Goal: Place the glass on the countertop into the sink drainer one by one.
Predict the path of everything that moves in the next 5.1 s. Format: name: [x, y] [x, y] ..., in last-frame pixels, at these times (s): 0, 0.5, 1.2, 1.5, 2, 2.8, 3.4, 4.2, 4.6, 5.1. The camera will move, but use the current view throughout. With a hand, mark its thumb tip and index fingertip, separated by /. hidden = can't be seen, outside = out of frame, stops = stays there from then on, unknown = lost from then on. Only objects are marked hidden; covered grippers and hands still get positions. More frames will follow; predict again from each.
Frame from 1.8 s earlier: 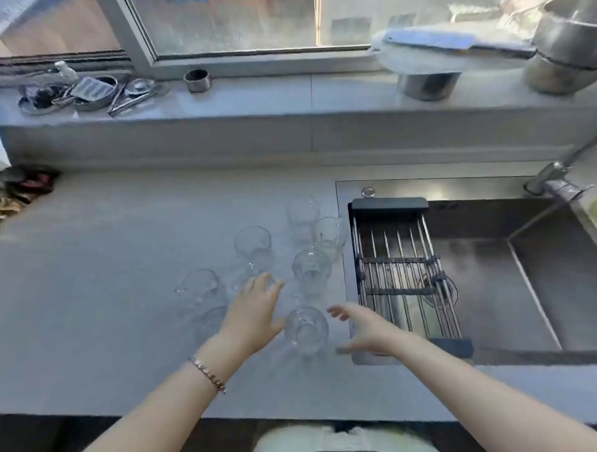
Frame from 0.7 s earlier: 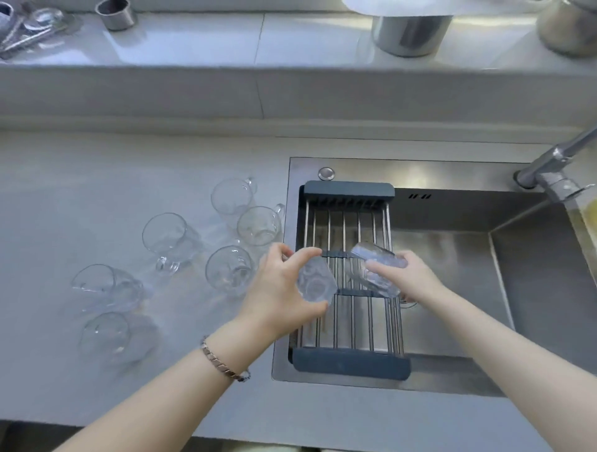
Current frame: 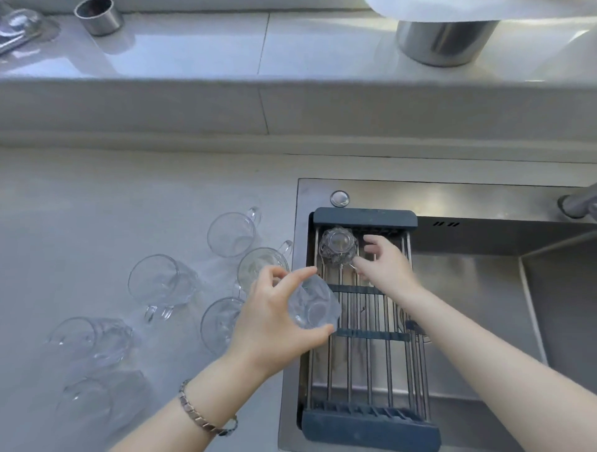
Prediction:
clear glass mug: [312, 303] [422, 286] [380, 247] stops
clear glass mug: [261, 267] [261, 267] [261, 267] [261, 267] [324, 301] [340, 287] stops
clear glass mug: [231, 235] [231, 235] [231, 235] [231, 235] [239, 230] [283, 299] [423, 323] [388, 287] stops
clear glass mug: [224, 324] [224, 324] [224, 324] [224, 324] [224, 324] [224, 324] [224, 324] [224, 324] [224, 324] [336, 378]
clear glass mug: [162, 283] [162, 283] [162, 283] [162, 283] [162, 283] [162, 283] [162, 283] [162, 283] [162, 283] [199, 305]
left hand: [330, 323]/[320, 265] [384, 255]/[368, 255] [341, 269]/[355, 238] [249, 260]/[249, 234] [253, 255]/[225, 207] [297, 332]/[274, 261] [415, 300]/[390, 294] [323, 301]/[339, 268] [193, 293]/[161, 244] [213, 330]/[190, 275]
right hand: [354, 257]/[360, 232] [411, 310]/[425, 258] [388, 268]/[394, 232] [293, 311]/[303, 257] [309, 334]/[330, 287] [337, 294]/[358, 270] [395, 365]/[433, 307] [388, 318]/[383, 286] [231, 368]/[256, 296] [323, 376]/[347, 340]

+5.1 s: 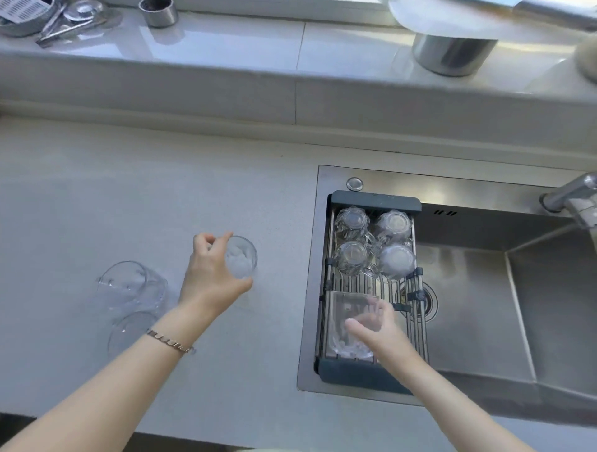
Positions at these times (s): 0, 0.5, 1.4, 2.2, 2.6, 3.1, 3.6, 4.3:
clear glass mug: [354, 323] [359, 297] [351, 294] stops
clear glass mug: [236, 258] [288, 302] [398, 320] [400, 302] stops
clear glass mug: [132, 286] [132, 286] [132, 286] [132, 286] [138, 281] [155, 290] [280, 334] [280, 346]
clear glass mug: [133, 335] [133, 335] [133, 335] [133, 335] [133, 335] [205, 341] [370, 342] [357, 337]
left hand: [249, 278]/[231, 231] [301, 322]/[290, 263] [395, 301]/[374, 278] [320, 293]/[332, 267] [155, 291]/[125, 248] [168, 309]/[148, 261] [299, 353]/[286, 289] [302, 368]/[282, 302]
right hand: [343, 320]/[361, 298] [362, 277]/[350, 305] [408, 353]/[412, 304] [356, 321]/[357, 295] [175, 371]/[185, 307] [191, 377]/[216, 321] [367, 365]/[371, 318] [347, 348]/[361, 316]

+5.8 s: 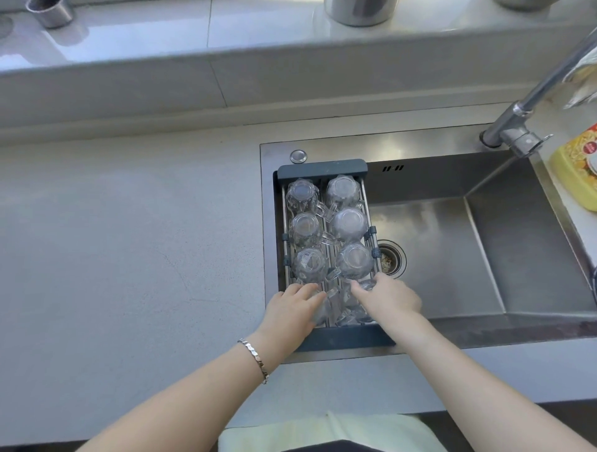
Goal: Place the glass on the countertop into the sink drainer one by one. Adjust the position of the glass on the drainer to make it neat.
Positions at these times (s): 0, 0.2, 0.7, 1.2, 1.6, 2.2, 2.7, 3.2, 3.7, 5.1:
clear glass mug: [342, 192] [342, 192] [342, 192] [345, 184] [371, 174] [337, 196] [335, 195] [337, 198] [337, 199] [336, 192]
clear glass mug: [348, 225] [348, 225] [348, 225] [348, 225] [348, 225] [348, 225] [348, 225] [348, 225] [348, 225] [378, 216]
left hand: [314, 315]/[324, 285] [314, 317]/[325, 283] [283, 199]/[293, 173] [298, 199]/[314, 186] [316, 196]/[307, 181] [308, 204]/[301, 172] [308, 205]/[300, 172] [308, 204]/[300, 172] [308, 205]/[299, 172] [311, 238]/[306, 213]
right hand: [355, 277]/[375, 279] [339, 287]/[363, 286] [340, 192]/[351, 173] [333, 188]/[346, 166] [360, 182]/[375, 152] [351, 188]/[319, 192] [329, 204]/[345, 172] [332, 209]/[340, 183] [333, 210]/[339, 181] [360, 229]/[378, 195]

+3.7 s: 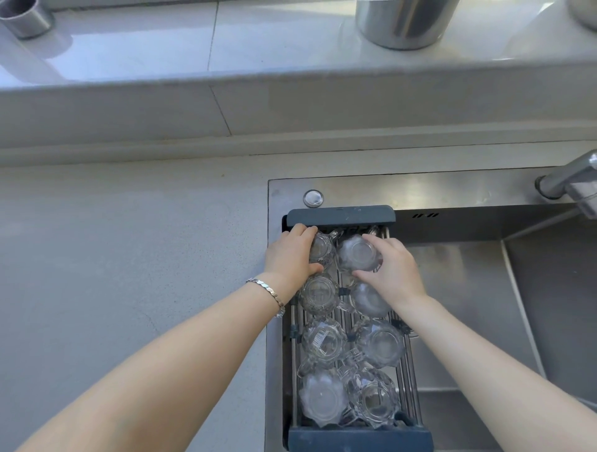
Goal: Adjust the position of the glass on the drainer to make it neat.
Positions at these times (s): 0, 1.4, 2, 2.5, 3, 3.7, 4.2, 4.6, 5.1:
clear glass mug: [369, 298] [414, 300] [363, 290] stops
clear glass mug: [325, 341] [325, 341] [325, 341] [325, 341] [327, 338] [346, 333] [329, 329] [325, 333] [321, 335]
clear glass mug: [379, 344] [379, 344] [379, 344] [379, 344] [392, 362] [419, 350] [378, 338] [369, 338] [368, 339]
left hand: [323, 261]/[314, 220] [326, 307]/[320, 272] [331, 304]/[322, 262] [310, 325]/[340, 289] [317, 342]/[343, 334] [361, 340]/[343, 301] [345, 347]/[317, 320] [332, 357]/[318, 322] [319, 390]/[324, 352]
right hand: [353, 271]/[362, 233] [391, 316]/[415, 270] [352, 311]/[378, 270] [394, 335]/[376, 293] [405, 376]/[370, 335] [392, 362]/[430, 333] [359, 330]/[402, 332] [358, 358]/[383, 318] [375, 423]/[380, 369]

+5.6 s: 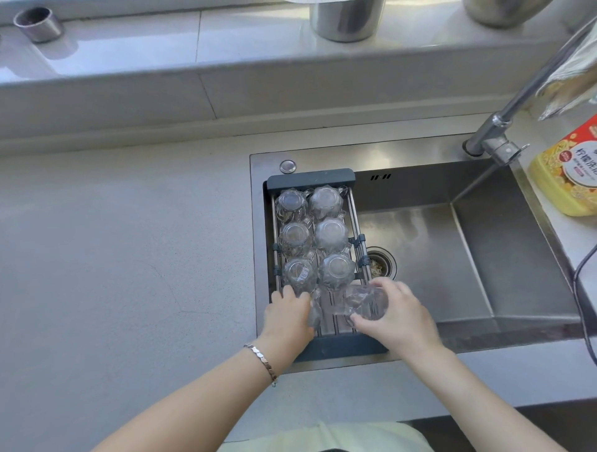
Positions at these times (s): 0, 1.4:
clear glass mug: [364, 302] [345, 312]
right hand: [351, 314]/[364, 283] [336, 328]/[354, 299]

